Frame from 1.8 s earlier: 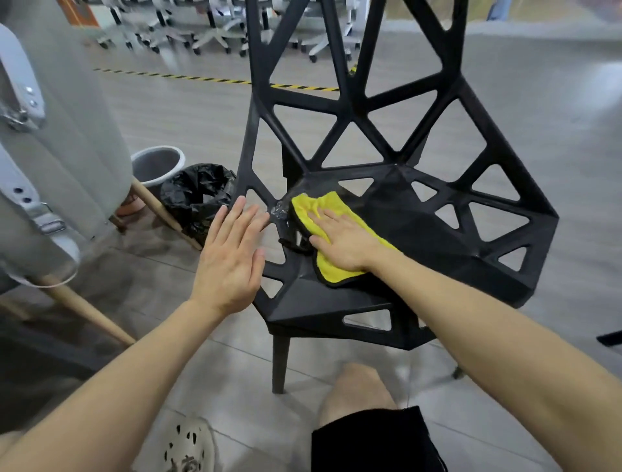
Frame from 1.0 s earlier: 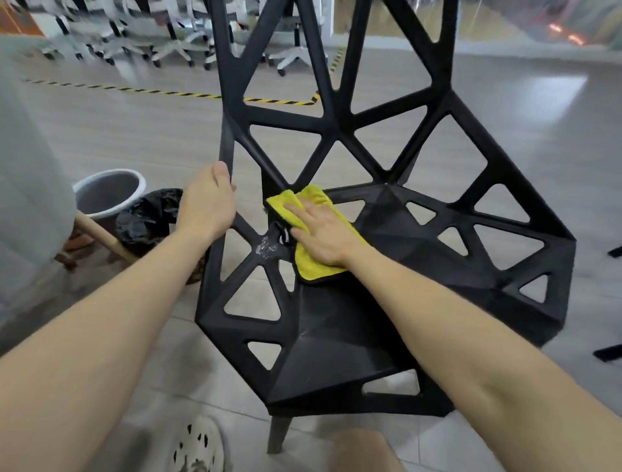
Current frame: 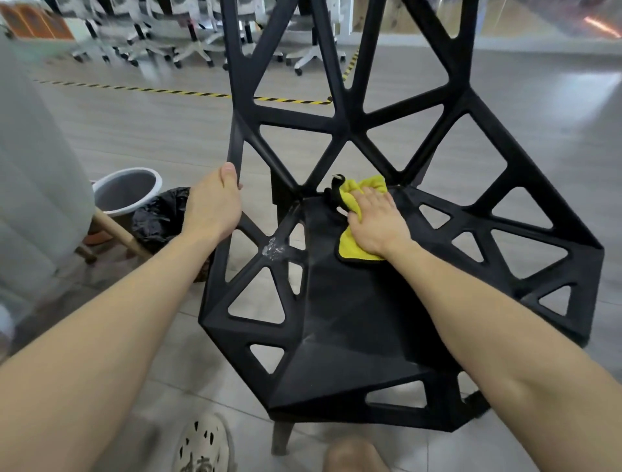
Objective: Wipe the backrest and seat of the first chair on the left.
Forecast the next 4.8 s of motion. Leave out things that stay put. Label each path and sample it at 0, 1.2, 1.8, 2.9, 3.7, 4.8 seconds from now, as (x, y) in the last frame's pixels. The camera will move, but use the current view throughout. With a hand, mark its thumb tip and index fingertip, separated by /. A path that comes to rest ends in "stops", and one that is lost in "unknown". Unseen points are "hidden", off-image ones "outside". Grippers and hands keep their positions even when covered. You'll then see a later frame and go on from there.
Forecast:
yellow cleaning cloth: (361, 218) (334, 291) (354, 347) (430, 339) (361, 349) (467, 342)
left hand: (224, 162)/(240, 183) (223, 161)/(236, 184) (210, 210)/(209, 208) (199, 263)/(224, 273) (200, 265)/(223, 290) (208, 322)/(224, 323)
right hand: (352, 213)/(354, 193) (326, 286)/(313, 243) (321, 357)/(319, 292) (415, 337)/(430, 311) (335, 341)/(343, 299) (446, 340)/(443, 299)

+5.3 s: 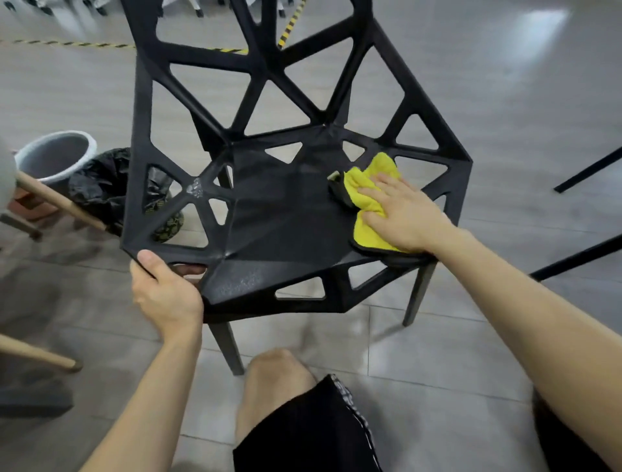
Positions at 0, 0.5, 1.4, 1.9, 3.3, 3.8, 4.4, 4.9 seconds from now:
yellow cleaning cloth: (374, 206) (282, 273) (334, 259) (248, 276) (209, 177) (209, 183) (195, 190) (237, 132)
left hand: (138, 255)/(157, 253) (143, 252)/(171, 271) (118, 225)/(162, 247) (135, 174)/(171, 181) (125, 174)/(148, 197) stops
right hand: (362, 209)/(358, 184) (264, 298)/(266, 259) (313, 254)/(333, 233) (224, 290)/(232, 243) (215, 189)/(211, 188) (209, 185)/(202, 173) (203, 188)/(200, 188) (244, 157)/(237, 135)

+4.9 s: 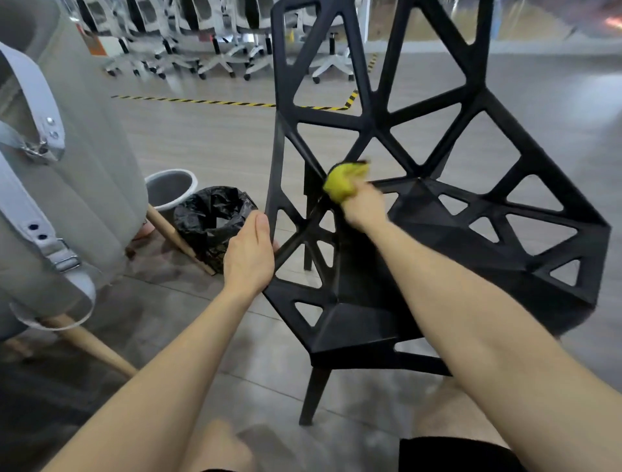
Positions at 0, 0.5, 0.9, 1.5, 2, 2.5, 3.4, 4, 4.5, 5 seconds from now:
yellow cleaning cloth: (345, 182) (324, 231) (331, 231) (284, 142) (276, 132) (303, 214) (298, 123) (302, 210) (280, 242) (285, 178)
left hand: (258, 216)/(269, 235) (260, 215)/(269, 232) (259, 215)/(269, 233) (257, 216)/(270, 231) (256, 217)/(271, 227) (254, 218)/(268, 236) (255, 216)/(271, 233) (265, 289)/(274, 281) (259, 301)/(272, 303) (257, 274)/(267, 269)
right hand: (349, 205)/(342, 184) (330, 248)/(314, 227) (329, 232)/(315, 222) (299, 147)/(282, 130) (288, 163)/(271, 139) (324, 213)/(298, 204) (309, 134)/(302, 116) (309, 231)/(290, 222) (287, 247)/(267, 237) (293, 178)/(287, 159)

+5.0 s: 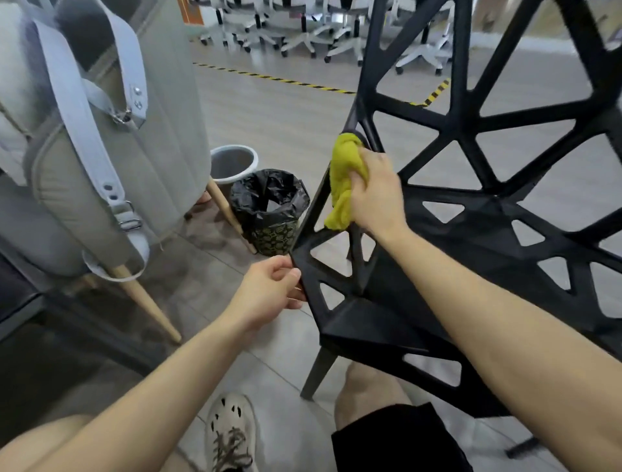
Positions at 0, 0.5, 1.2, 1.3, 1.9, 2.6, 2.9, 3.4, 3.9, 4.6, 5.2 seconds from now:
yellow cleaning cloth: (345, 180) (339, 232) (374, 200) (362, 221) (367, 254) (339, 289) (345, 314) (404, 359) (457, 358) (494, 368) outside
black lattice chair: (466, 214) (466, 214) (466, 214) (466, 214) (466, 214) (466, 214) (466, 214) (466, 214) (463, 223) (514, 236) (544, 247)
left hand: (295, 274)/(305, 272) (300, 286)/(287, 254) (310, 290)/(292, 251) (310, 290)/(291, 252) (309, 294)/(294, 244) (266, 230)/(292, 247) (267, 226)/(291, 248) (305, 208)/(323, 240) (308, 212)/(333, 227) (412, 341)/(428, 278) (508, 464)/(450, 349)
right hand: (354, 183)/(351, 161) (362, 231)/(334, 216) (385, 214)/(367, 190) (374, 252)/(350, 229) (383, 285)/(350, 259) (368, 318)/(327, 295) (363, 349)/(327, 324) (416, 407)/(379, 375) (448, 406)/(446, 346) (498, 392)/(475, 349) outside

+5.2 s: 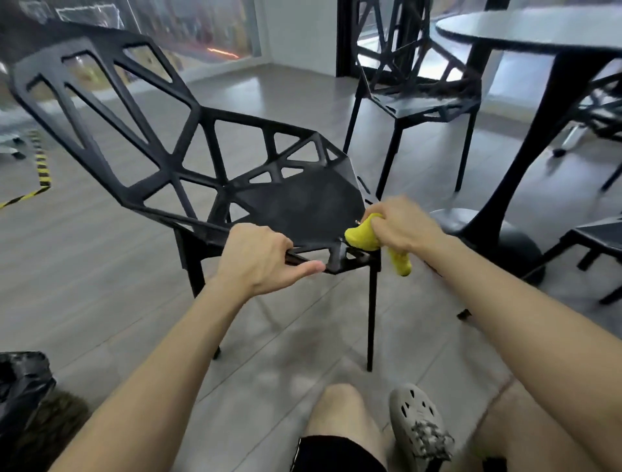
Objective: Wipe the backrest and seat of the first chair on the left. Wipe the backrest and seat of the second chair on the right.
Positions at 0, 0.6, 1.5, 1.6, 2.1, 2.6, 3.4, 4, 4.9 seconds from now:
yellow cleaning cloth: (374, 238) (400, 216) outside outside hidden hidden hidden outside (606, 240)
black lattice chair: (238, 190) (256, 191) (304, 228) stops
left hand: (324, 265)/(266, 264) (352, 238)/(304, 246) outside outside unknown
right hand: (376, 222)/(363, 228) (408, 202)/(397, 204) outside outside unknown

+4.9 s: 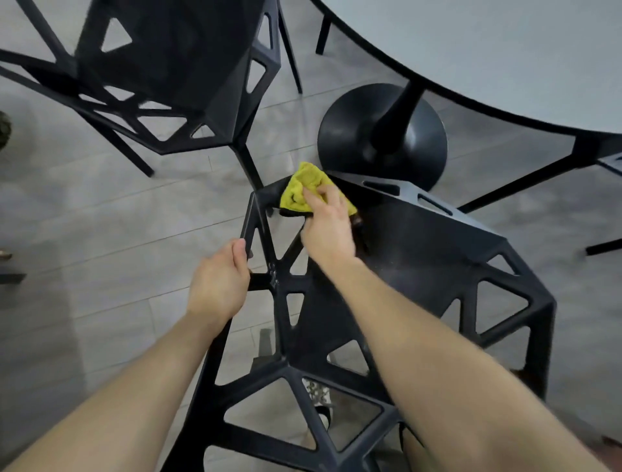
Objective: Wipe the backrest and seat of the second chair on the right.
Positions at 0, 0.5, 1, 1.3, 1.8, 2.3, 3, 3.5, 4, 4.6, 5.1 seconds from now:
yellow cleaning cloth: (313, 193) (260, 203) (252, 207) (304, 284) (303, 269) (301, 220) (244, 253) (241, 246) (261, 297) (273, 322) (287, 218)
left hand: (239, 240)/(247, 260) (218, 282)/(232, 297) (213, 283)/(230, 296) (218, 278)/(232, 289) (216, 279)/(232, 292) (217, 275)/(232, 295) (215, 278)/(232, 300) (214, 274)/(230, 298) (214, 273)/(227, 302) stops
right hand: (315, 224)/(305, 192) (263, 236)/(254, 207) (263, 227)/(240, 207) (323, 313)/(292, 290) (322, 285)/(297, 271) (317, 246)/(304, 224) (259, 264)/(245, 250) (259, 266)/(250, 264) (282, 311)/(271, 309) (291, 329)/(278, 323) (311, 229)/(298, 208)

